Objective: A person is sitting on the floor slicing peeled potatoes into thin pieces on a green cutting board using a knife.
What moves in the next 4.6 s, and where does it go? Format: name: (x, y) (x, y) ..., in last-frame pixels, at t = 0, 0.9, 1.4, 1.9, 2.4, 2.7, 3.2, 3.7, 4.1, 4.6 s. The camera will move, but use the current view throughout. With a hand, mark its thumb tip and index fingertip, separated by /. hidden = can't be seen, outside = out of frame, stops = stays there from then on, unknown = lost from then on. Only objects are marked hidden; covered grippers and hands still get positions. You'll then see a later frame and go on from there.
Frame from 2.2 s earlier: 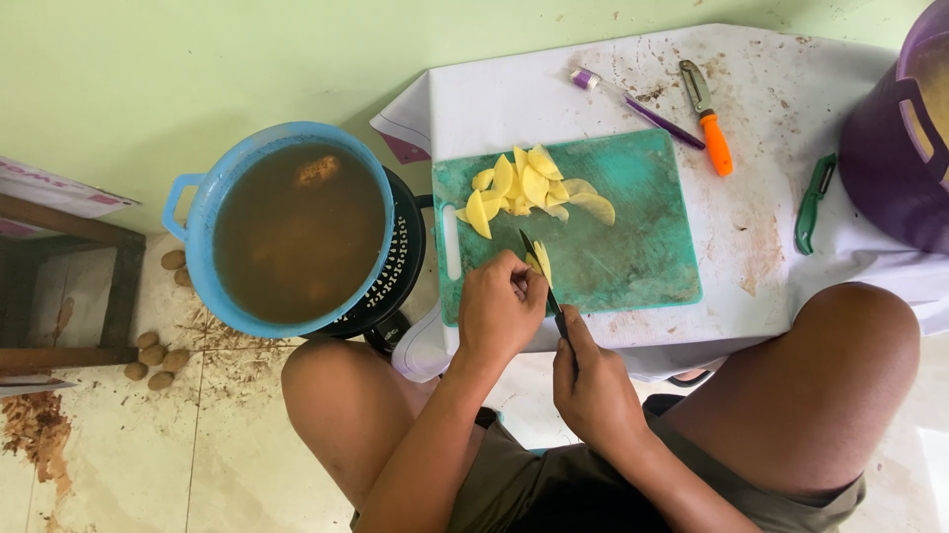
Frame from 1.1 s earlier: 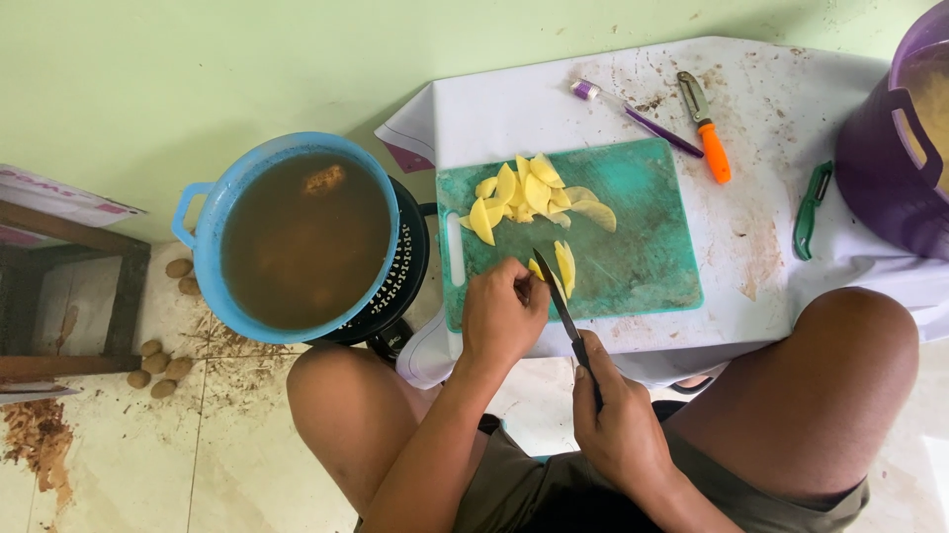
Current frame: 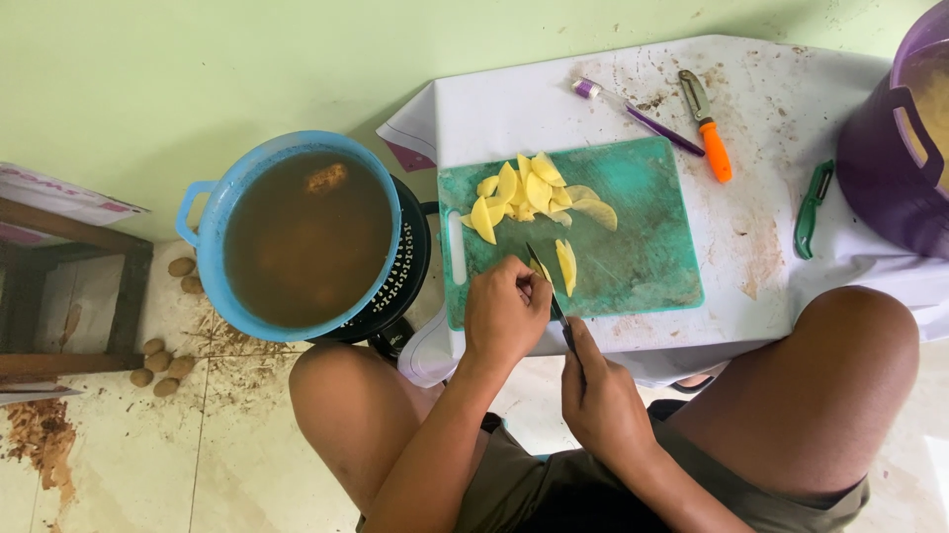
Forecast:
black-handled kitchen knife: (559, 311) (570, 324) (560, 314) (555, 308) (586, 330) (575, 332) (572, 332) (581, 329) (591, 321) (620, 307)
half-moon potato slice: hidden hidden hidden hidden hidden (578, 269) (578, 269) (578, 269) (574, 264) (601, 248)
left hand: (538, 282)/(531, 291) (537, 280)/(532, 290) (537, 283)/(532, 290) (536, 282)/(531, 290) (530, 285)/(524, 289) (527, 292)/(525, 290) (527, 295)/(527, 291) (534, 287)/(533, 253) (534, 293)/(540, 269) (596, 306)/(593, 264)
right hand: (574, 366)/(578, 320) (584, 381)/(585, 332) (573, 367)/(578, 321) (570, 357)/(570, 314) (602, 391)/(604, 344) (589, 390)/(590, 340) (587, 390)/(587, 339) (594, 380)/(595, 334) (606, 374)/(605, 326) (652, 352)/(634, 309)

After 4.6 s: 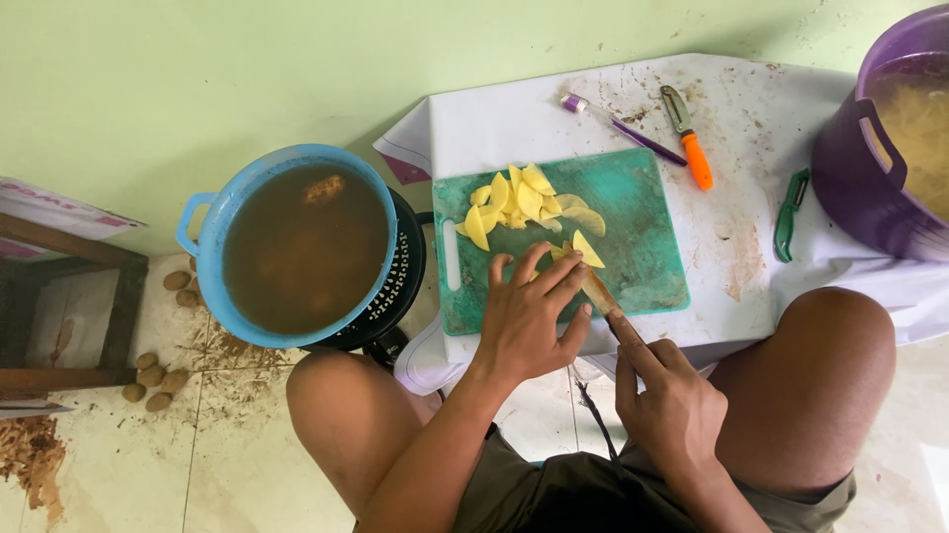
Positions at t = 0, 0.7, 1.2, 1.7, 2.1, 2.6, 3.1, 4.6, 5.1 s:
black-handled kitchen knife: (608, 308) (636, 311) (633, 307) (608, 297) (600, 322) (608, 346) (605, 348) (572, 345) (563, 329)
peeled potato chunk: (531, 283) (527, 283) (527, 283) (535, 288) (534, 288) (531, 280) (531, 287) (540, 301) (540, 299)
left hand: (585, 306)/(581, 267) (656, 313)/(620, 260) (665, 298)/(658, 223) (531, 299)/(541, 275) (522, 299)/(531, 275) (519, 285)/(519, 267) (525, 298)/(525, 296) (531, 306)/(533, 319) (536, 307)/(533, 313)
right hand: (639, 351)/(621, 310) (654, 341)/(647, 336) (643, 326)/(630, 302) (631, 323)/(606, 317) (616, 357)/(599, 337) (640, 384)/(631, 349) (639, 388)/(628, 352) (592, 388)/(586, 340) (585, 377)/(580, 333)

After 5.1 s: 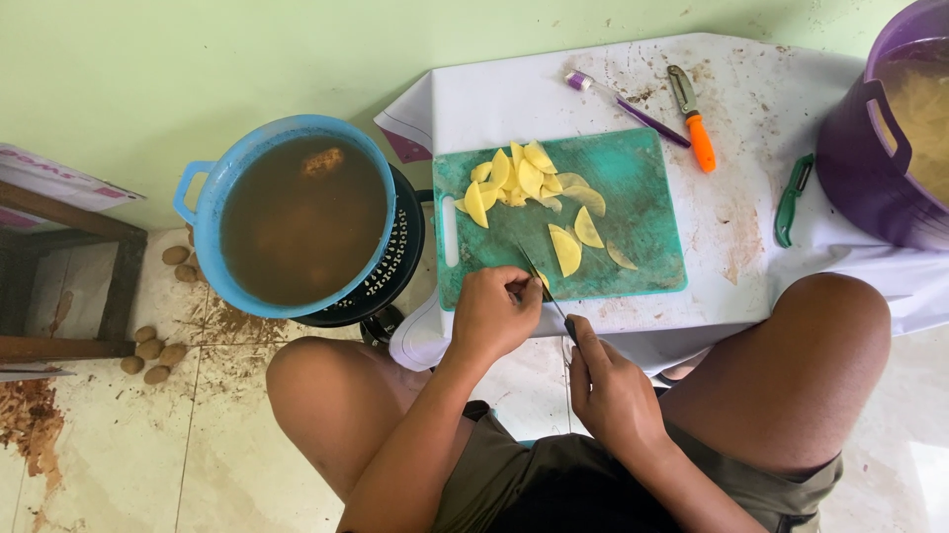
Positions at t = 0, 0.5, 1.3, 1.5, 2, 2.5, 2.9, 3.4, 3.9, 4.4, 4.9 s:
black-handled kitchen knife: (560, 312) (606, 324) (604, 309) (580, 312) (558, 303) (545, 304) (542, 304) (558, 303) (544, 302) (537, 298) (550, 302)
peeled potato chunk: (538, 281) (530, 271) (515, 264) stops
left hand: (534, 289)/(532, 296) (524, 280)/(522, 285) (515, 274)/(504, 262) (504, 275)/(503, 269) (502, 277)/(512, 268) stops
right hand: (582, 361)/(578, 317) (625, 375)/(624, 333) (619, 354)/(616, 318) (597, 356)/(595, 307) (579, 352)/(570, 303) (569, 356)/(554, 304) (564, 360)/(551, 305) (581, 361)/(568, 309) (568, 357)/(552, 305) (559, 349)/(543, 297) (574, 358)/(558, 306)

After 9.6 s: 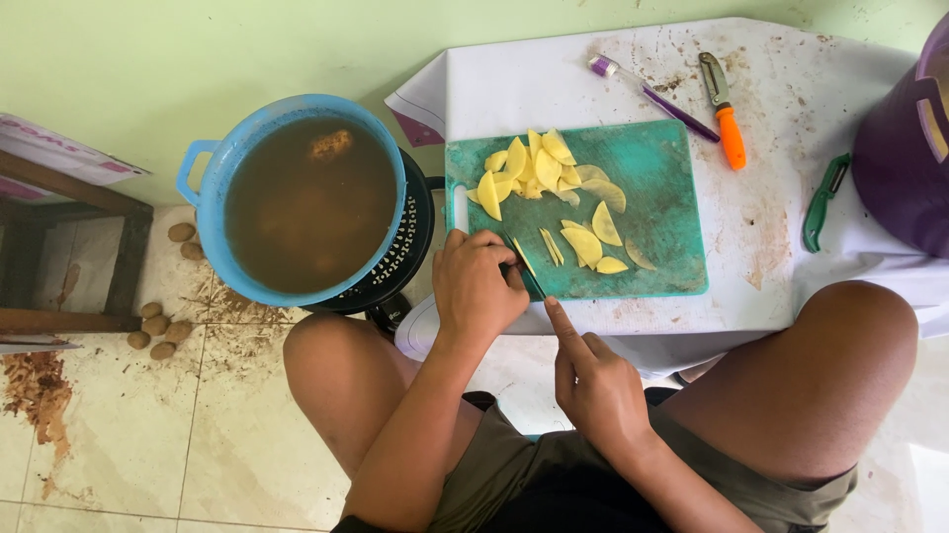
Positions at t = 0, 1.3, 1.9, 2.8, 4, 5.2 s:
black-handled kitchen knife: (547, 299) (615, 293) (633, 289) (667, 286) (570, 309) (559, 301)
peeled potato chunk: (516, 261) (549, 244) (549, 244) hidden (534, 267) (531, 267)
left hand: (507, 272)/(512, 271) (600, 293)/(577, 264) (563, 255)/(558, 225) (592, 254)/(581, 257) (517, 268)/(526, 270) (513, 267)/(523, 274)
right hand: (571, 350)/(554, 299) (636, 334)/(613, 296) (653, 338)/(644, 299) (671, 323)/(670, 288) (591, 355)/(581, 313) (580, 342)/(568, 302)

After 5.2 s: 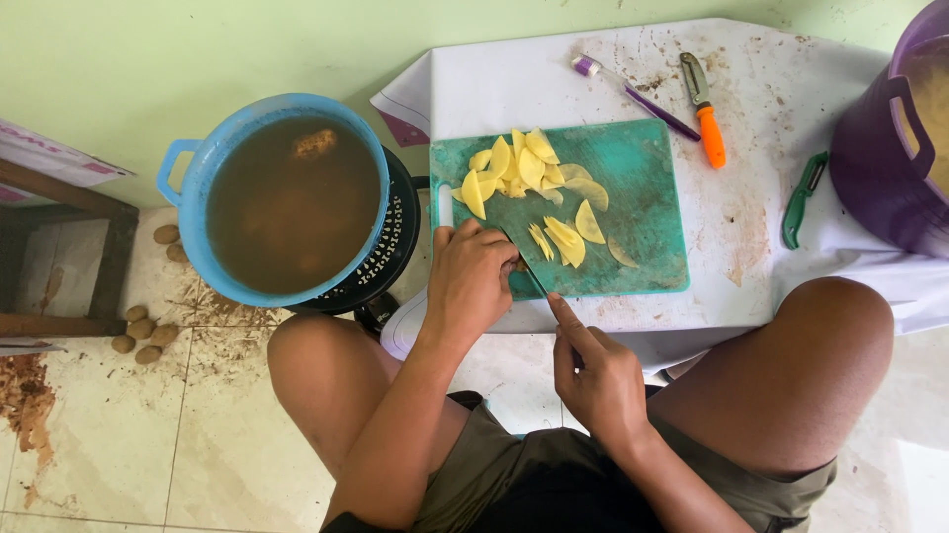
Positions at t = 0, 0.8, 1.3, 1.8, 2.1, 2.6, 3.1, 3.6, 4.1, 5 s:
black-handled kitchen knife: (547, 296) (543, 294) (563, 303) (547, 300) (547, 300) (551, 307) (546, 304) (545, 303) (557, 310) (553, 315)
right hand: (568, 337)/(555, 297) (565, 336)/(552, 294) (585, 350)/(573, 306) (570, 349)/(558, 303) (573, 349)/(560, 305) (574, 352)/(559, 311) (569, 354)/(557, 306) (569, 350)/(556, 304) (579, 355)/(567, 313) (575, 360)/(563, 316)

